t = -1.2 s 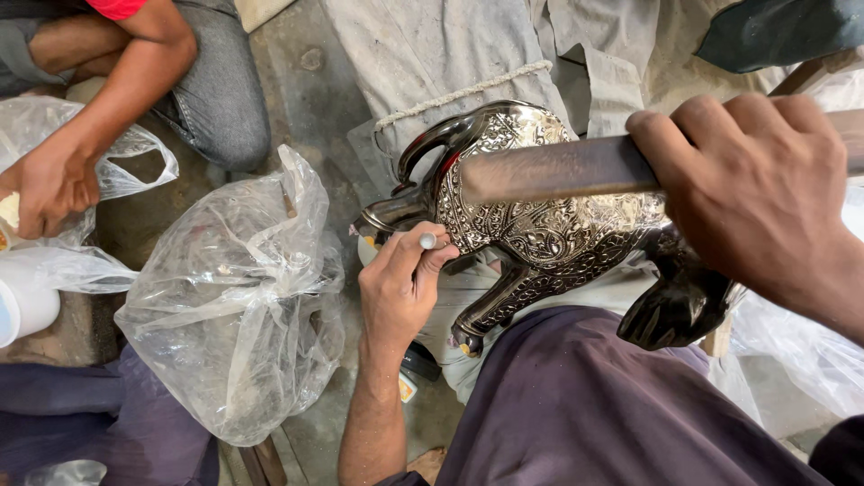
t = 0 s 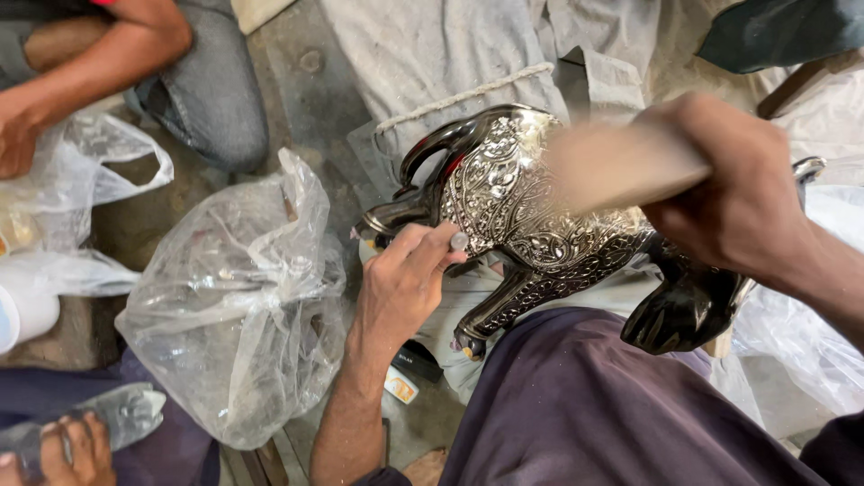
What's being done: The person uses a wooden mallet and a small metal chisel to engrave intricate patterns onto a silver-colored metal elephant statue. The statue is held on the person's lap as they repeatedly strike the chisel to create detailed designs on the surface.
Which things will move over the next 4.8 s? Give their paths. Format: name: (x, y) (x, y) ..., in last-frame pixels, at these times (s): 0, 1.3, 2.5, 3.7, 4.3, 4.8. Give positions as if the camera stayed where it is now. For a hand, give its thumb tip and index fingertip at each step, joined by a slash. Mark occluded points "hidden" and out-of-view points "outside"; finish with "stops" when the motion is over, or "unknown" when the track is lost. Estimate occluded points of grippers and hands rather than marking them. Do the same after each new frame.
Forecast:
flat wooden mallet stick: (661, 159) (666, 153) (568, 169) (653, 181) (564, 226) (596, 233)
small metal chisel: (456, 243) (403, 283) (399, 274) hidden hidden hidden
left hand: (456, 251)/(454, 227) (426, 271)/(407, 272) (427, 262)/(410, 265) (422, 275)/(421, 270) (421, 278)/(416, 270) (422, 276)/(418, 262)
right hand: (627, 175)/(633, 131) (614, 149)/(607, 140) (542, 149)/(515, 126) (524, 215)/(512, 179) (558, 222)/(545, 201) (566, 225)/(543, 197)

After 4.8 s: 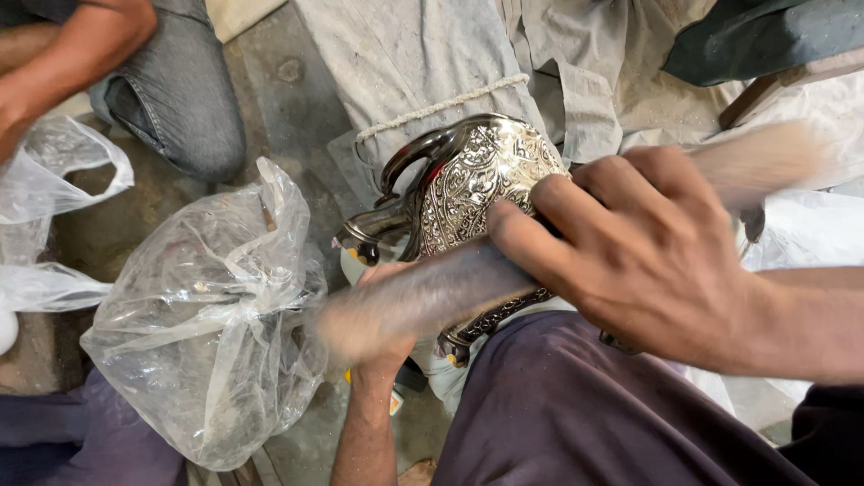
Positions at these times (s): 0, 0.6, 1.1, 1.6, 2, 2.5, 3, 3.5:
flat wooden mallet stick: (574, 236) (619, 190) (511, 190) (619, 185) (617, 189) (514, 200) (599, 207) (618, 194)
left hand: (407, 283)/(402, 269) (417, 268)/(401, 262) (417, 262)/(403, 257) (418, 271)/(404, 264) (419, 270)/(405, 259) (412, 271)/(404, 257) (413, 270)/(406, 262) (434, 266)/(422, 256)
right hand: (545, 229)/(522, 202) (562, 193)/(561, 169) (540, 190)/(516, 162) (532, 196)/(524, 170) (541, 200)/(531, 167) (543, 185)/(520, 161) (555, 209)/(549, 181) (613, 215)/(623, 174)

